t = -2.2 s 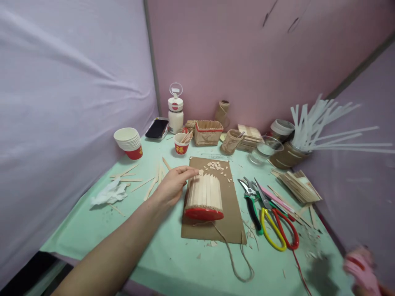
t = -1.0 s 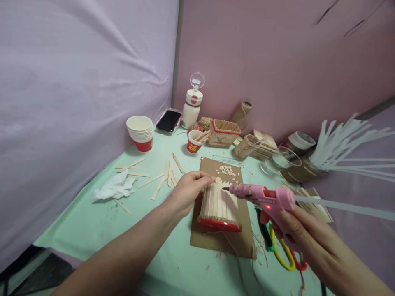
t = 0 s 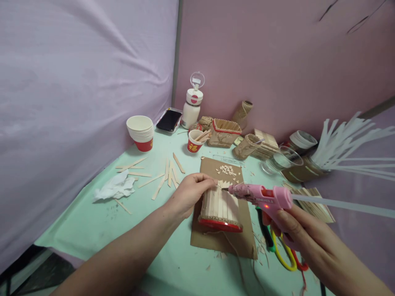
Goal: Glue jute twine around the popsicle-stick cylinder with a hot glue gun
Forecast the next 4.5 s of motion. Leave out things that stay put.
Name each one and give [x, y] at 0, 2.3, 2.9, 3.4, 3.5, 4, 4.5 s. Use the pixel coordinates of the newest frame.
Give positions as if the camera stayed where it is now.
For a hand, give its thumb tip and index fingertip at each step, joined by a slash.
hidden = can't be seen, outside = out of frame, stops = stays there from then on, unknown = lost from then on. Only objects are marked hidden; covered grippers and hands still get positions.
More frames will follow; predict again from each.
pink hot glue gun: [269, 201] hidden [331, 282] stops
popsicle-stick cylinder with red base: [221, 208] [231, 211] [229, 214] [225, 214] [224, 213] [222, 210] [221, 216]
small pointed wooden stick piece: [220, 183] [213, 189] [219, 188] [223, 188] [224, 188] hidden hidden
left hand: [219, 182]/[217, 186] [211, 186]/[211, 189] [223, 188]/[219, 190] [225, 189]/[219, 192] [225, 188]/[220, 192] [216, 187]/[217, 178] [222, 192]/[225, 184]

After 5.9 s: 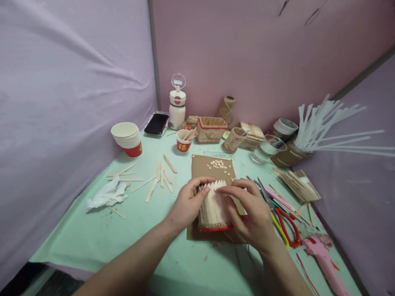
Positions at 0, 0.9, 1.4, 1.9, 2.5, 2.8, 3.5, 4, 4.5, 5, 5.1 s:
popsicle-stick cylinder with red base: [214, 207] [213, 203] [210, 199] [211, 199] [211, 201] [211, 201] [211, 201] [210, 200] stops
left hand: [210, 186]/[214, 181] [209, 183]/[212, 178] [209, 178]/[212, 173] [210, 178]/[213, 170] [213, 180]/[215, 182] [213, 180]/[216, 182] [213, 181]/[216, 182] [210, 176]/[213, 172] [214, 179]/[213, 170] [214, 184]/[213, 169] [214, 191]/[212, 169]
right hand: [231, 201]/[221, 191] [230, 204]/[233, 175] [216, 218]/[227, 177] [215, 217]/[229, 177] [215, 217]/[229, 177] [214, 217]/[229, 177] [215, 216]/[229, 177] [215, 217]/[229, 177] [214, 217]/[228, 178] [214, 221]/[228, 177] [213, 227]/[229, 176]

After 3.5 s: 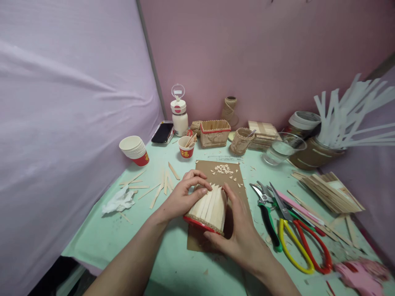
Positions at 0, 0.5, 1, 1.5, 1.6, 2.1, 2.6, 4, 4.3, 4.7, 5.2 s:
popsicle-stick cylinder with red base: [208, 210] [207, 209] [207, 208] [207, 207] [207, 207] [206, 207] [219, 210] [216, 208] stops
left hand: [208, 190]/[211, 190] [204, 184]/[209, 180] [209, 187]/[211, 177] [206, 193]/[209, 176] [205, 201]/[209, 176] [203, 195]/[207, 175] [217, 199]/[216, 178] [205, 161]/[206, 163] [204, 165]/[204, 168] [201, 164]/[201, 170] [201, 164]/[201, 171]
right hand: [211, 227]/[225, 185] [211, 227]/[225, 185] [211, 228]/[224, 185] [209, 233]/[226, 184] [208, 239]/[226, 184] [236, 236]/[259, 183] [224, 236]/[238, 189] [278, 157]/[274, 156] [264, 150]/[259, 150] [251, 161]/[248, 162] [242, 169]/[238, 169]

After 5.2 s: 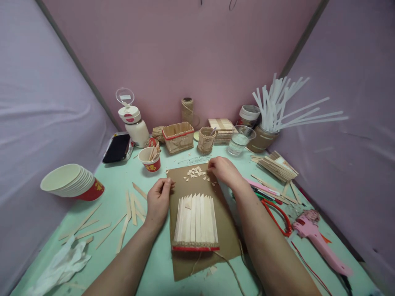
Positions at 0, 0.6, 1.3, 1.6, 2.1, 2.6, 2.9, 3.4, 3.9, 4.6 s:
right hand: [212, 169]/[209, 170] [206, 172]/[204, 174] [208, 170]/[204, 172] [209, 167]/[205, 167] [218, 162]/[216, 160] [233, 156]/[231, 155] [234, 156]/[232, 156] [237, 158]/[236, 156] [234, 152]/[233, 155] [216, 160]/[210, 162]

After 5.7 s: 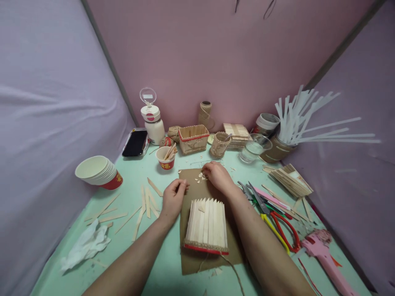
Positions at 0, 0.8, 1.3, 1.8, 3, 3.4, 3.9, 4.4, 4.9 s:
tiny wooden chip: [180, 172] [180, 172] [180, 172] [179, 173] [189, 178] stops
left hand: [187, 180]/[188, 186] [189, 179]/[189, 182] [190, 179]/[190, 182] [175, 175]/[176, 176] [189, 177]/[189, 179] stops
right hand: [206, 171]/[204, 173] [202, 171]/[202, 173] [190, 176]/[190, 179] [179, 172]/[179, 175] [190, 175]/[193, 178] stops

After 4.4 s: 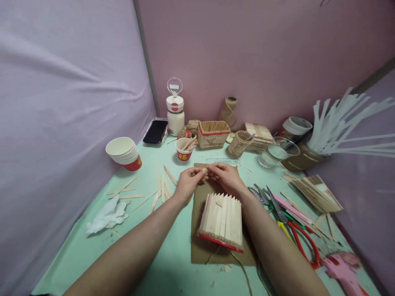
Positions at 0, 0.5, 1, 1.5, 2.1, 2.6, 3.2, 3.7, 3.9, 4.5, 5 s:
right hand: [208, 166]/[208, 170] [208, 168]/[208, 172] [208, 168]/[209, 172] [208, 169]/[209, 173] [238, 150]/[237, 154] [232, 160]/[231, 162] [218, 173]/[219, 176] [226, 173]/[225, 177] [223, 170]/[221, 172] [214, 168]/[215, 170] [208, 171]/[209, 173]

